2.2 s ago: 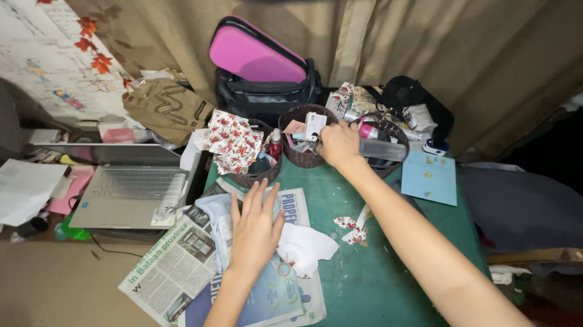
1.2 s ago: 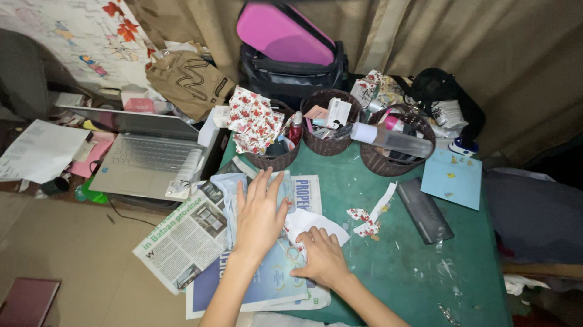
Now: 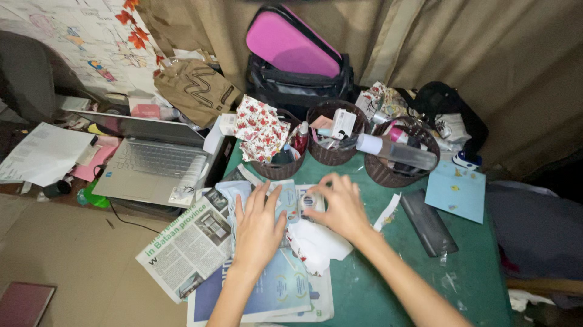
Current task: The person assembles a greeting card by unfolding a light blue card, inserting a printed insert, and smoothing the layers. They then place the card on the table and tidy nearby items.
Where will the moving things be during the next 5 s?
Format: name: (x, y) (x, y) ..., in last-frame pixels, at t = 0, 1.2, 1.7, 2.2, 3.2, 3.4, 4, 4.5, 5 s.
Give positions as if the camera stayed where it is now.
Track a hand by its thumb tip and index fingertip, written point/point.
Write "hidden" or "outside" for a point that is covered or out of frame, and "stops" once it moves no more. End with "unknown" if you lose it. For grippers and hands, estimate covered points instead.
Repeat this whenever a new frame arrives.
white paper piece with floral reverse: (318, 245) (318, 245) (318, 245) (318, 245) (318, 245) (325, 251) (327, 256) (324, 214) (272, 120)
small clear tape roll: (309, 203) (317, 134) (320, 135) hidden hidden hidden hidden hidden hidden
left hand: (284, 216)/(277, 187) (263, 214)/(255, 188) (264, 215)/(254, 189) (265, 216)/(256, 189) (299, 235)/(303, 209) (303, 261)/(314, 225) (307, 267)/(325, 232) (311, 223)/(321, 214) (281, 144)/(257, 109)
right hand: (307, 215)/(310, 195) (329, 142)/(320, 132) (330, 145)/(320, 131) (340, 129)/(334, 109) (363, 245)/(383, 199) (372, 245)/(392, 200) (390, 249)/(411, 207) (399, 243)/(415, 206) (405, 245)/(419, 209)

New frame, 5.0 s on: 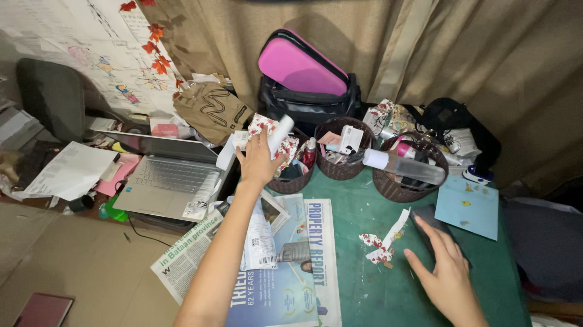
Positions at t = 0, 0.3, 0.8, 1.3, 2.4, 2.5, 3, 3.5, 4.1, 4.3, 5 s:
light blue greeting card: (467, 206) (467, 206) (467, 206) (467, 206) (481, 198) (482, 199) (483, 199) (489, 229) (368, 224) (368, 226) (370, 230)
pale blue plastic parcel with label: (260, 238) (260, 238) (251, 224) (285, 226) (378, 226) (373, 223) (381, 221) (361, 259) stops
white paper piece with floral reverse: (280, 135) (266, 141) stops
left hand: (286, 157)/(264, 125) (253, 179)/(230, 159) (272, 242)/(232, 217) (273, 239)/(267, 212) (355, 227)/(361, 218) (366, 229)/(356, 213) (383, 237)/(355, 209) (335, 226)/(323, 212) (306, 231)/(299, 218) (307, 232)/(301, 219) (312, 235)/(310, 222)
right hand: (407, 253)/(420, 218) (406, 254)/(419, 219) (403, 252)/(414, 216) (421, 248)/(440, 224) (489, 222)/(497, 220) (488, 222)/(496, 220) (494, 227)/(502, 223) (497, 273)/(506, 268) (383, 253)/(389, 246) (382, 255)/(388, 249) (412, 268)/(420, 258)

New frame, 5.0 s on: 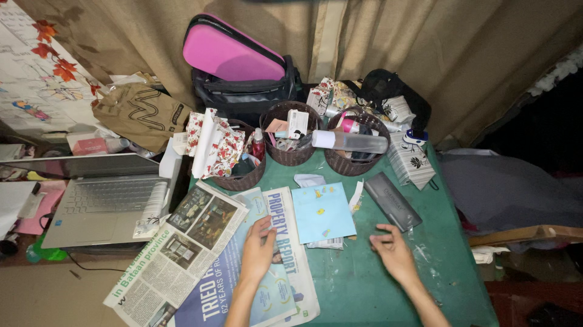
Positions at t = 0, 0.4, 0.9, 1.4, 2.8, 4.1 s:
left hand: (274, 229)/(270, 217) (281, 212)/(274, 188) (312, 146)/(309, 107) (334, 112)/(336, 57) (321, 129)/(323, 79) (323, 142)/(325, 91)
right hand: (374, 239)/(379, 227) (368, 210)/(372, 185) (372, 157)/(372, 108) (393, 133)/(394, 62) (386, 150)/(387, 84) (389, 160)/(389, 102)

